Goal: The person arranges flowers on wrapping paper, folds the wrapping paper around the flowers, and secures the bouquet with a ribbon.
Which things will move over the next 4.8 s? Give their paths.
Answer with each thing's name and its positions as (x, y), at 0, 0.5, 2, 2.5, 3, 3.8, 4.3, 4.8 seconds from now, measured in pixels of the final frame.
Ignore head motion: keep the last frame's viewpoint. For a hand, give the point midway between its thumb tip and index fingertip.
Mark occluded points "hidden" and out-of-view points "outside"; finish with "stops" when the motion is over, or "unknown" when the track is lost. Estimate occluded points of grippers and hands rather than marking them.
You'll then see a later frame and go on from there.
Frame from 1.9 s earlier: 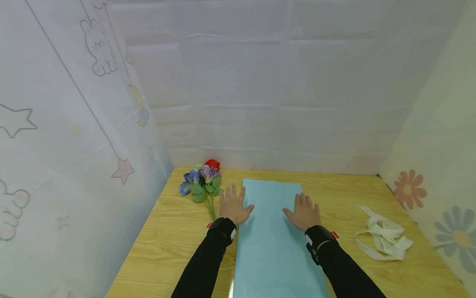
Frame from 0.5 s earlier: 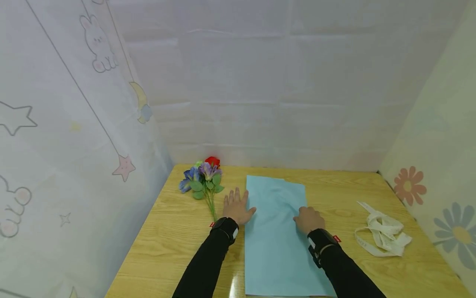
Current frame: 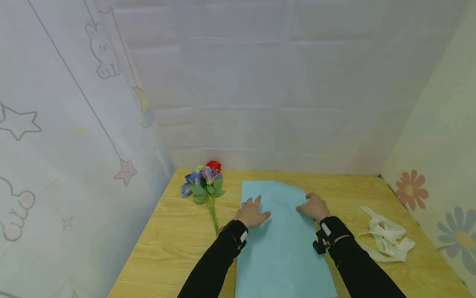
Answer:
light blue wrapping paper: (280, 236) (270, 231) (276, 232) (282, 228) (280, 231) (280, 234) (280, 234) (283, 229)
left hand: (270, 204) (291, 193) (269, 193) (251, 193) (232, 204) (229, 221) (251, 225) (262, 234)
right hand: (308, 204) (292, 183) (286, 234) (311, 235) (328, 237) (321, 234) stops

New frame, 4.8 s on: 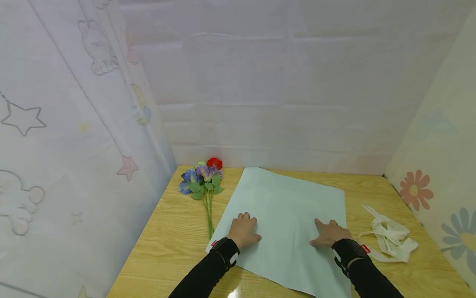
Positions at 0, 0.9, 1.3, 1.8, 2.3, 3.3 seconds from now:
left hand: (263, 232) (260, 226) (261, 229) (257, 224) (230, 209) (211, 218)
right hand: (319, 233) (308, 231) stops

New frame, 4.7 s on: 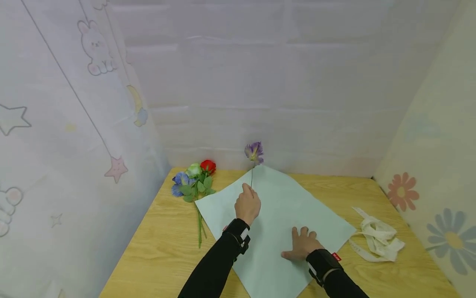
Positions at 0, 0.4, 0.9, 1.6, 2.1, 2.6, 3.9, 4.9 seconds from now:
purple artificial flower: (252, 175) (261, 195) (263, 195) (254, 197) stops
pale green artificial rose: (196, 191) (196, 191) (196, 191) (196, 191) (196, 191) (196, 191) (189, 187) (252, 166)
left hand: (256, 191) (266, 212) (271, 218) (262, 215) (240, 190) (204, 177) (195, 201) (259, 181)

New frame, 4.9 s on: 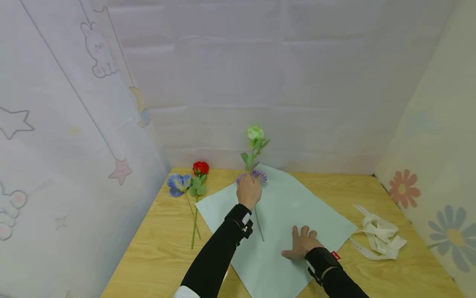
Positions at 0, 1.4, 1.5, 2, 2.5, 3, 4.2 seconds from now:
pale green artificial rose: (251, 165) (264, 194) stops
blue artificial flower: (187, 199) (187, 199) (187, 199) (187, 199) (187, 199) (187, 198) (219, 165)
left hand: (258, 180) (268, 205) (262, 199) (217, 192) (205, 210) (193, 204) (225, 183)

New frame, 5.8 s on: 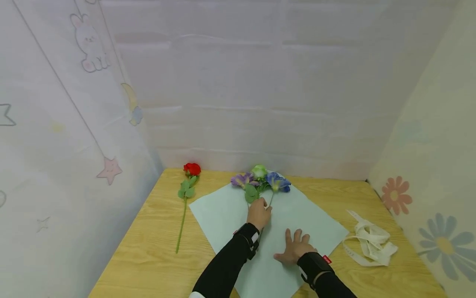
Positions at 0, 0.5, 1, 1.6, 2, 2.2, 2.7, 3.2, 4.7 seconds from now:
red artificial rose: (186, 195) (186, 195) (186, 195) (182, 195) (175, 195) (183, 192) (211, 167) (257, 170) (254, 199)
left hand: (273, 208) (234, 187) (188, 200) (184, 211) (185, 211) (187, 205) (219, 185) (259, 188) (256, 211)

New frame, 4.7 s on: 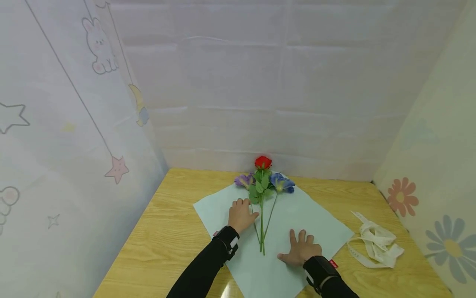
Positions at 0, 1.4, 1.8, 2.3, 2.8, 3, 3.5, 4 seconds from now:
left hand: (260, 211) (235, 248) (235, 249) (236, 250) (236, 238) (236, 239) (247, 236) (260, 241)
right hand: (290, 246) (302, 261) (296, 270) (302, 265) (301, 248) (300, 247) (291, 241) (276, 245)

